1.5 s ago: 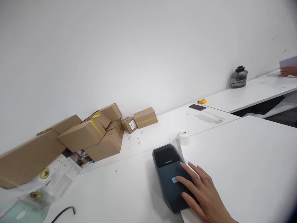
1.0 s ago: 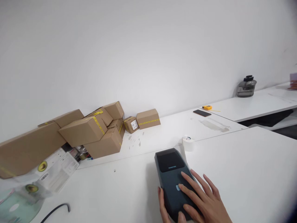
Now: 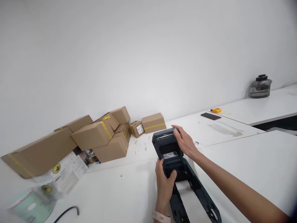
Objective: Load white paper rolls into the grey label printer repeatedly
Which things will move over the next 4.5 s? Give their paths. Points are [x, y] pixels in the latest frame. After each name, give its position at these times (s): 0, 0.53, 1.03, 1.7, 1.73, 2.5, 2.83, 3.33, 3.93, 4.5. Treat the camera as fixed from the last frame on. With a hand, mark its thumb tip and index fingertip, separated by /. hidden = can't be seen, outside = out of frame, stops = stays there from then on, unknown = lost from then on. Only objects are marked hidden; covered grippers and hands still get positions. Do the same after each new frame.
dark grey label printer: [182, 178] [180, 177] [180, 176] [179, 173] [179, 173] [179, 171] [180, 177] [177, 177] [178, 178] [180, 179]
small white paper roll: [183, 185] [182, 185] [182, 185] [218, 165] [218, 164] [214, 164] stops
large white paper roll: [197, 145] [197, 145] [197, 145] [197, 145] [197, 145] [197, 146] [187, 163] [176, 179] [179, 180] [180, 178]
left hand: [173, 169]/[163, 159] [172, 170]/[165, 162] [169, 170]/[157, 161] [168, 168]/[158, 161] [168, 168]/[157, 161] [168, 169]/[159, 162] [167, 169]/[162, 161] [165, 171]/[160, 162] [168, 173]/[167, 166] [168, 171]/[169, 168]
right hand: [175, 129]/[171, 126] [179, 172]/[178, 178] [181, 187]/[176, 187] [218, 166]/[214, 161] [217, 166]/[213, 161] [196, 147]/[194, 141] [197, 175]/[180, 160] [186, 194]/[172, 177] [181, 193]/[167, 174] [168, 123]/[164, 122]

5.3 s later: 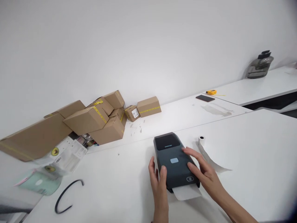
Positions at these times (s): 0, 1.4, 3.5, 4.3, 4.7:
dark grey label printer: [174, 161] [175, 163] [175, 163] [168, 149] [168, 151]
left hand: [159, 165]/[153, 158] [168, 182]/[160, 173] [157, 174]/[155, 165] [161, 147]/[154, 139] [159, 147]/[156, 141]
right hand: [189, 163]/[184, 152] [198, 168]/[189, 156] [198, 170]/[190, 156] [159, 106]/[160, 101] [168, 125]/[167, 126]

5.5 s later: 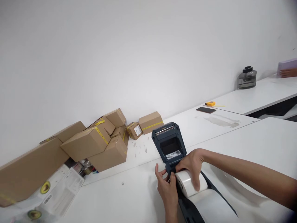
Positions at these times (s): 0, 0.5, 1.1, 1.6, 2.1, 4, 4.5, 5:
dark grey label printer: [183, 175] [185, 174] [186, 172] [187, 176] [187, 184] [194, 178] [200, 182] [198, 193]
small white paper roll: [219, 157] [219, 157] [219, 157] [219, 158] [191, 179] [193, 186] stops
large white paper roll: [190, 182] [217, 147] [201, 155] stops
right hand: [203, 194]/[181, 179] [232, 155]/[203, 141] [212, 161]/[192, 150] [223, 160]/[211, 156] [194, 187]/[188, 178] [173, 139]/[171, 142] [182, 140]/[174, 137] [225, 216]/[207, 202]

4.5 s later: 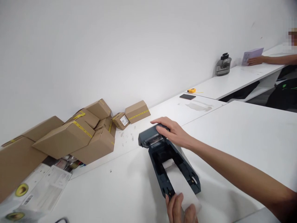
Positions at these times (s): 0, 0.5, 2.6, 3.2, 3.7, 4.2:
dark grey label printer: [169, 161] [171, 169] [173, 171] [168, 168] [169, 163] [165, 157]
right hand: [158, 127]/[151, 124] [188, 182]/[176, 175] [192, 177]/[184, 174] [178, 184]/[172, 174] [179, 153]/[173, 137] [149, 112]/[150, 108]

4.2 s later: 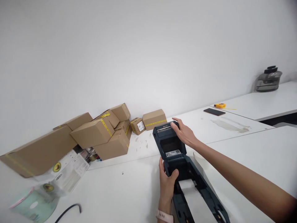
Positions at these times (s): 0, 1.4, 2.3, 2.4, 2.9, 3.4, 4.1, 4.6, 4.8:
small white paper roll: [186, 184] [230, 172] [220, 172] stops
large white paper roll: [200, 157] [200, 157] [201, 156] [205, 154] [182, 173] [182, 178] [181, 179] [184, 178] [184, 178]
left hand: [176, 169]/[162, 157] [171, 166]/[159, 158] [170, 167]/[158, 159] [170, 167]/[158, 159] [170, 169]/[158, 159] [169, 169]/[162, 160] [175, 174]/[172, 167] [177, 175]/[171, 166] [173, 184]/[164, 173]
right hand: [172, 123]/[172, 118] [234, 174]/[223, 167] [203, 159]/[199, 150] [205, 155]/[200, 146] [188, 188]/[173, 169] [187, 193]/[172, 174] [183, 194]/[171, 174] [170, 118]/[166, 119] [173, 122]/[167, 127]

